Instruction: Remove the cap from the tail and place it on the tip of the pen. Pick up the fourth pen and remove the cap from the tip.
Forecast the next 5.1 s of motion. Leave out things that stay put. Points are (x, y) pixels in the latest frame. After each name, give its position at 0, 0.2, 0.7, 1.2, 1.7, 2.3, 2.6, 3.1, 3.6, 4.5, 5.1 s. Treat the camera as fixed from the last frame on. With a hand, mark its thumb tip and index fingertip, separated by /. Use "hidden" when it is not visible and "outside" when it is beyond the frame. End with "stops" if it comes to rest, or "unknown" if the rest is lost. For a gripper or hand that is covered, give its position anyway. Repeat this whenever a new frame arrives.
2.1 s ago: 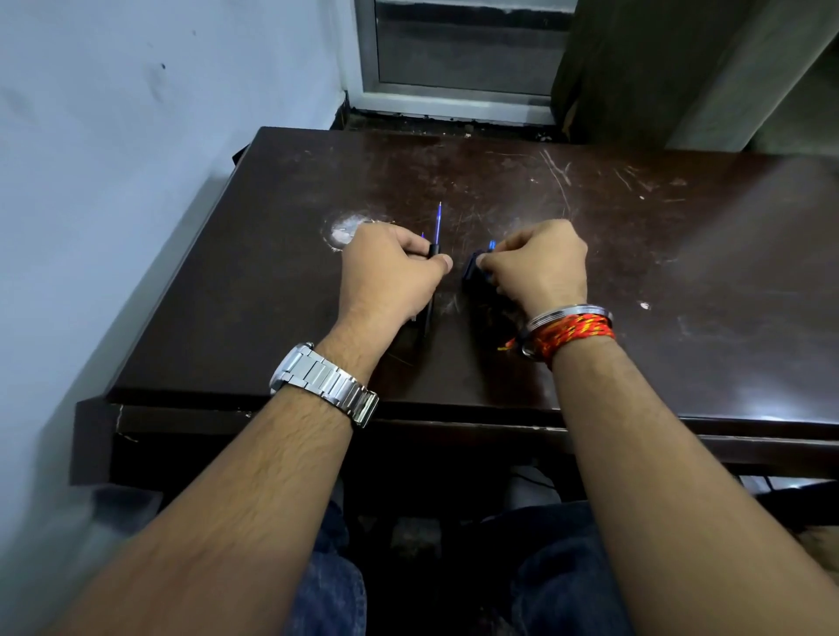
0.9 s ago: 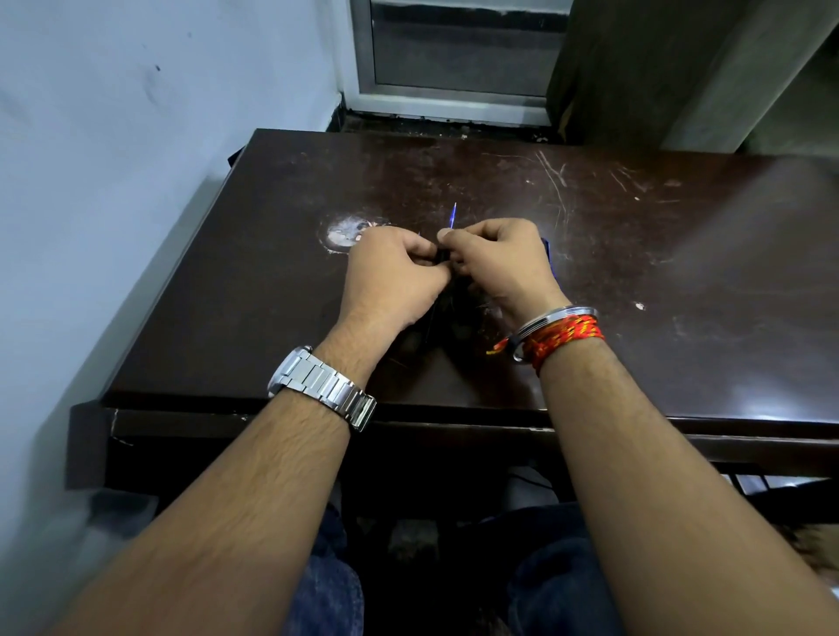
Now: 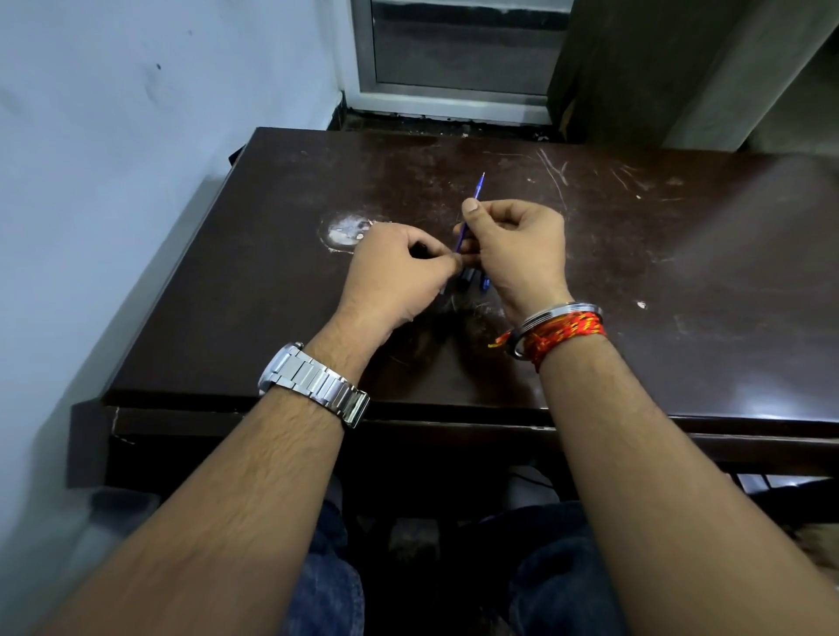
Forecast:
black pen barrel: (401, 254) (393, 250) (399, 250) (405, 251) (411, 252) (420, 247) (439, 275) (442, 291) (443, 287) (432, 281) (445, 291)
thin blue ink refill: (465, 226) (420, 247) (416, 275) (423, 277) (428, 255) (426, 311) stops
purple-blue ink refill: hidden hidden hidden hidden (555, 252) (569, 246) (528, 167) (505, 181) (478, 188) (443, 210) (468, 227)
pen grip section with blue tip: (485, 281) (485, 281) (485, 281) (485, 281) (485, 281) (485, 281) (485, 281) (485, 281) (485, 281) (488, 264) (508, 172)
left hand: (457, 259)/(459, 267) (415, 259)/(417, 272) (390, 284)/(381, 280) (407, 256)/(386, 274) (425, 263)/(427, 273) (426, 254)/(434, 268) (464, 262)/(463, 251) (466, 281)/(468, 264) (472, 277)/(473, 259) (451, 257)/(451, 248) (471, 276)/(471, 262)
right hand: (469, 206)/(463, 220) (469, 206)/(467, 218) (466, 225)/(468, 228) (551, 241)/(553, 246) (551, 243)/(571, 260) (561, 249)/(578, 257) (529, 182)/(520, 168) (514, 164)/(512, 151) (476, 189)/(473, 185) (485, 269)/(493, 271) (499, 185)/(499, 178)

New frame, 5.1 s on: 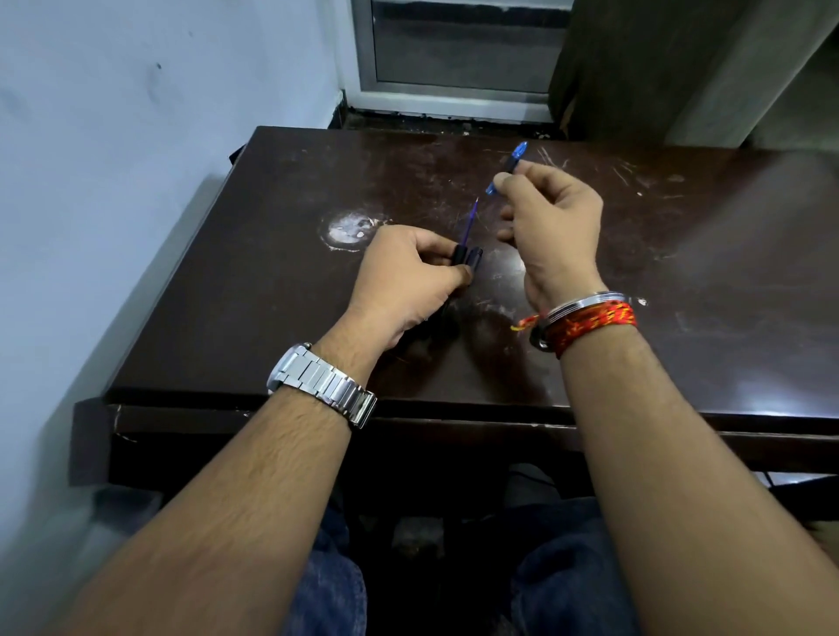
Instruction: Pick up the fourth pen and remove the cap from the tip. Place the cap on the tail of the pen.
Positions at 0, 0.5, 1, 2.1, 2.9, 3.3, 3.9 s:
pen grip section with blue tip: (507, 168) (481, 185) (456, 208) (457, 204) (453, 205) stops
left hand: (472, 273)/(471, 260) (472, 271)/(469, 261) (469, 257)/(469, 251) (469, 249)/(450, 230) (457, 247)/(449, 226) (459, 251)/(448, 228) (459, 253)/(451, 236)
right hand: (498, 182)/(499, 175) (482, 193)/(480, 188) (463, 220)/(454, 226) (445, 215)/(476, 210) (441, 220)/(467, 213) stops

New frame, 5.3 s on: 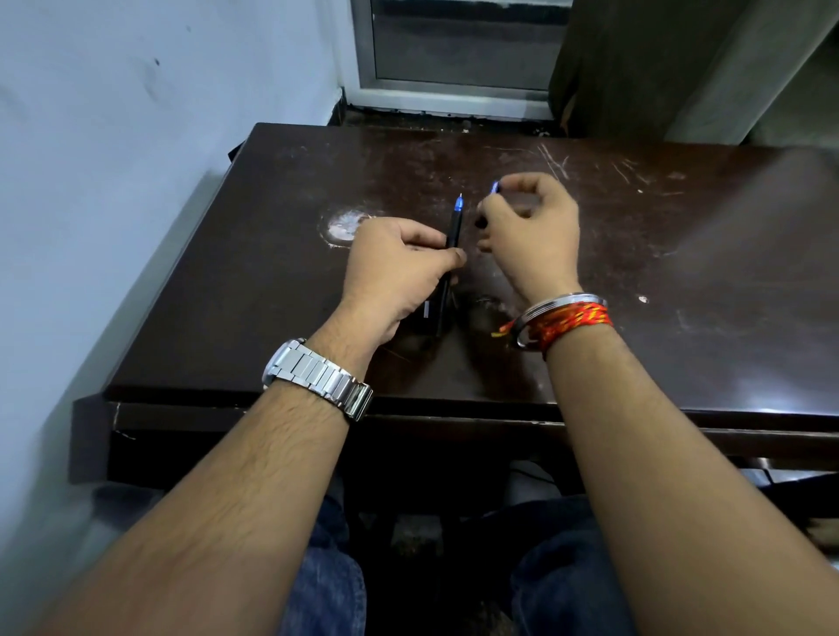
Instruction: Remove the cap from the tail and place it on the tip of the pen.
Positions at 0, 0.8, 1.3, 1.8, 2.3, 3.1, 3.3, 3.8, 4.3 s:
black pen barrel: (444, 286) (442, 286) (438, 284) (429, 266) (460, 260) (538, 295) (527, 295) (500, 285) (495, 285)
thin blue ink refill: (426, 308) (426, 308) (426, 308) (426, 308) (426, 308) (426, 308) (431, 272) (413, 252) (403, 247)
black pen cap with blue clip: (489, 205) (459, 200) (463, 206) (436, 177) (457, 175) (542, 247) (526, 249) (498, 243) (494, 243)
capped black pen: hidden hidden hidden (551, 245) (554, 259) (559, 278) (543, 277) (510, 264) (508, 264)
left hand: (463, 262)/(457, 256) (459, 251)/(466, 246) (451, 246)/(470, 253) (438, 219)/(450, 224) (451, 220)/(449, 221) (423, 255)/(417, 252) (431, 258)/(410, 256) (407, 269)/(404, 269) (401, 269)/(404, 267)
right hand: (492, 201)/(497, 188) (459, 208)/(455, 172) (457, 191)/(461, 177) (443, 212)/(455, 197) (451, 241)/(459, 243) (532, 260)/(567, 264) (517, 271)/(550, 261) (486, 261)/(517, 255) (473, 260)/(517, 255)

